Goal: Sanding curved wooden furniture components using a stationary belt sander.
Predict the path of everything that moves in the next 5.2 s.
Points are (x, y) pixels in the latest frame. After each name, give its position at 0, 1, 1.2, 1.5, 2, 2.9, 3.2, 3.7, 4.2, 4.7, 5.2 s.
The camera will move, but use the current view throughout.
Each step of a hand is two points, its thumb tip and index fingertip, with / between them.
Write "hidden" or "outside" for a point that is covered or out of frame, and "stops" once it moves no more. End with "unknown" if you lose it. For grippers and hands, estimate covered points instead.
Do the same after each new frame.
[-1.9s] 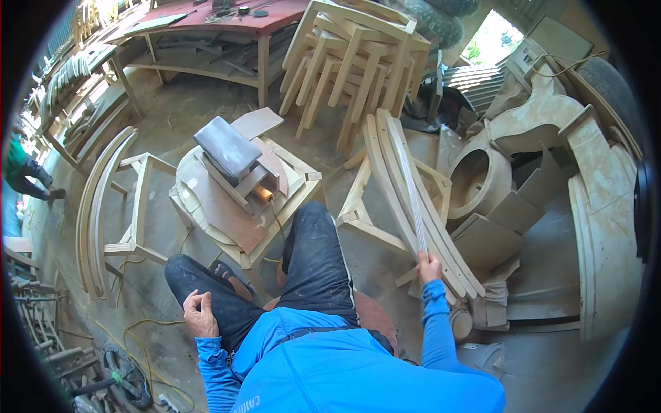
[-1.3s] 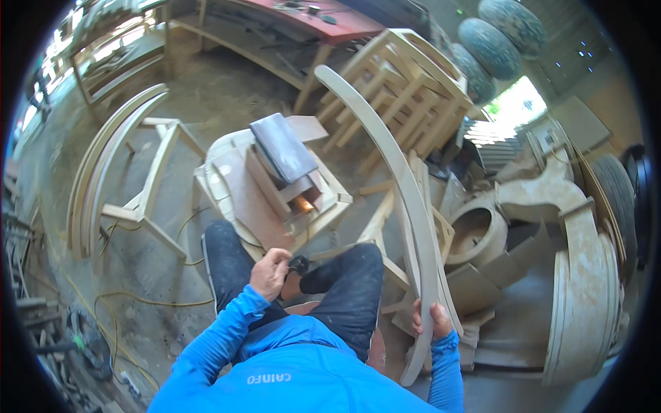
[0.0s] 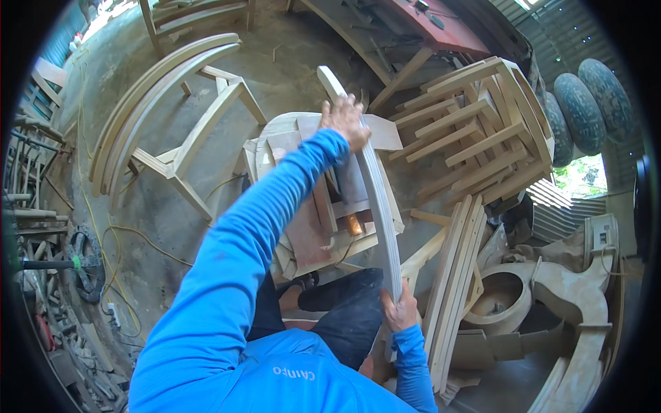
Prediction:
curved wooden slat: (376, 189) (381, 213) (372, 159) (337, 106) (368, 183) (356, 141) (339, 109) (418, 249) (419, 265) (380, 155) (409, 226)
left hand: (364, 129)/(355, 105) (378, 189)/(367, 156) (359, 115)/(350, 96) (333, 75)/(315, 63) (379, 139)/(372, 114) (378, 128)/(373, 106) (391, 167)/(392, 128) (430, 272)/(434, 266) (443, 290)/(442, 252) (357, 107)/(348, 94) (396, 182)/(378, 156)
right hand: (382, 291)/(393, 276) (418, 344)/(425, 320) (417, 280)/(420, 246) (384, 179)/(378, 145) (411, 299)/(415, 265) (413, 234)/(407, 198) (390, 177)/(385, 144) (479, 360)/(505, 359) (513, 350)/(504, 358) (465, 215)/(468, 212) (489, 329)/(503, 317)

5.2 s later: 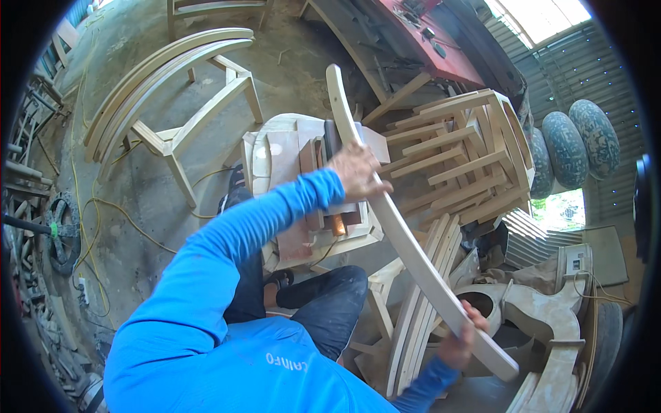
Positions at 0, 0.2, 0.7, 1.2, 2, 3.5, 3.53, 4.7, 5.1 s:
curved wooden slat: (396, 227) (425, 262) (443, 234) (375, 153) (426, 291) (410, 239) (417, 252) (399, 227) (405, 255)
left hand: (387, 187)/(372, 162) (429, 260)/(410, 223) (446, 226)/(425, 196) (383, 136)/(373, 120) (449, 322)/(432, 292) (410, 239)/(397, 198) (414, 256)/(403, 214) (384, 206)/(396, 197) (397, 312)/(418, 270)
right hand: (465, 329)/(478, 319) (531, 381)/(539, 368) (586, 365)/(595, 351) (394, 188)/(405, 181) outside (447, 361)/(458, 361) (456, 376)/(467, 374) (441, 323)/(408, 305) (394, 385)/(415, 356)

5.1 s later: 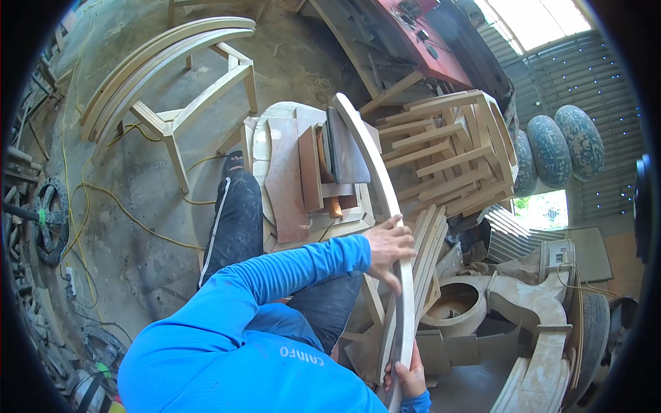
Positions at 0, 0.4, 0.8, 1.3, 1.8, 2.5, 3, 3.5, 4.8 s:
curved wooden slat: (399, 235) (386, 185) (368, 165) (403, 244) (372, 158) (373, 184) (377, 191) (366, 151) (374, 152)
left hand: (394, 288)/(411, 249) (375, 230)/(374, 198) (346, 239)/(349, 209) (409, 239)/(408, 205) (371, 135)/(355, 111) (388, 195)/(380, 162) (391, 190)/(387, 172) (356, 219)/(355, 187) (364, 179)/(373, 139)
right hand: (395, 362)/(411, 335) (383, 246)/(404, 216) (363, 196)/(381, 168) (381, 376)/(406, 354) (385, 256)/(406, 227) (374, 300)/(394, 274) (385, 321)/(405, 298) (366, 182)/(374, 146) (400, 232)/(404, 206)

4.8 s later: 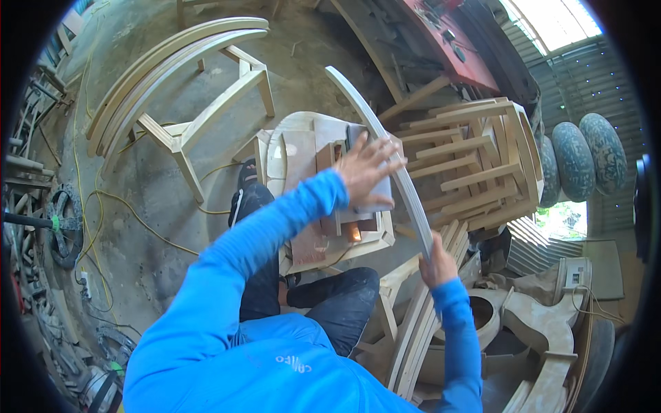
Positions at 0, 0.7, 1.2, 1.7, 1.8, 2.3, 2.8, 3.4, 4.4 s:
curved wooden slat: (400, 173) (403, 238) (533, 278) (393, 279) (390, 272) (402, 252) (394, 168) (387, 215) (387, 149)
left hand: (388, 205)/(399, 161) (406, 247)/(393, 210) (560, 306)/(560, 264) (399, 336)/(415, 331) (389, 333)/(405, 328) (421, 262)/(419, 231) (369, 144)/(356, 114) (394, 193)/(391, 157) (365, 178)/(351, 145)
right hand: (422, 258)/(429, 232) (431, 346)/(438, 328) (420, 367)/(449, 362) (414, 382)/(445, 366) (397, 378)/(419, 366) (390, 361)/(404, 351) (400, 218)/(412, 209) (406, 300)/(412, 282) (393, 180)/(406, 169)

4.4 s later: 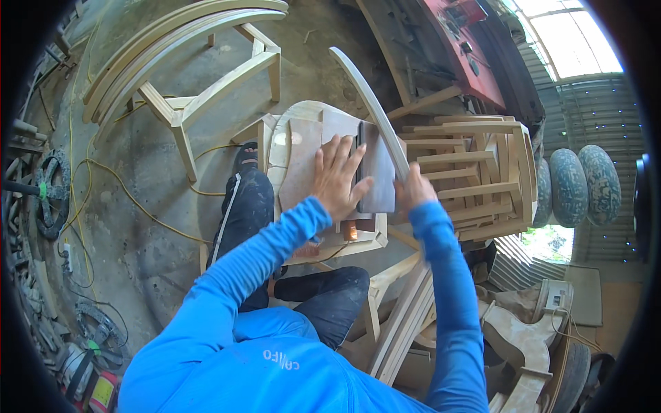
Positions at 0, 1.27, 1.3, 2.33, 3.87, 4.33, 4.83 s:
curved wooden slat: (396, 155) (401, 185) (405, 185) (419, 300) (474, 305) (477, 289) (475, 278)
left hand: (373, 182)/(364, 146) (404, 168)/(398, 139) (404, 174)/(400, 141) (409, 294)/(425, 257) (455, 262)/(456, 255) (447, 284)/(452, 239) (458, 283)/(460, 238)
right hand: (397, 186)/(412, 177) (400, 269)/(395, 278) (406, 250)/(400, 260) (401, 403)/(390, 408) unknown

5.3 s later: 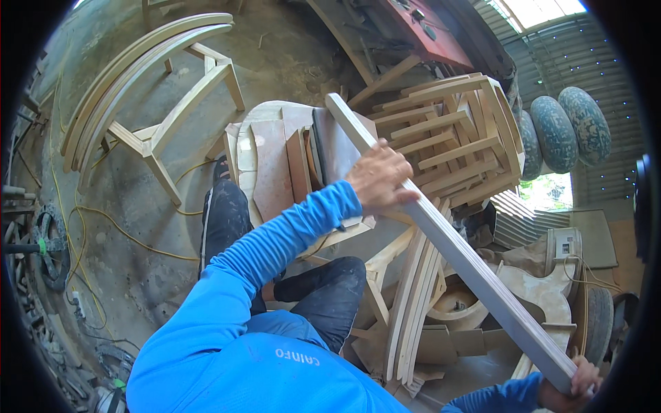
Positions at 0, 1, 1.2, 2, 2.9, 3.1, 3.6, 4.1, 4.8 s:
curved wooden slat: (439, 229) (447, 267) (473, 277) (355, 120) (353, 240) (329, 226) (323, 240) (346, 280) (287, 246)
left hand: (419, 199)/(404, 176) (452, 262)/(438, 235) (472, 278)/(456, 240) (352, 190)/(345, 166) (371, 253)/(369, 232) (361, 254)/(350, 236) (352, 268)/(351, 249) (301, 225)/(304, 209) (243, 183)/(253, 199)

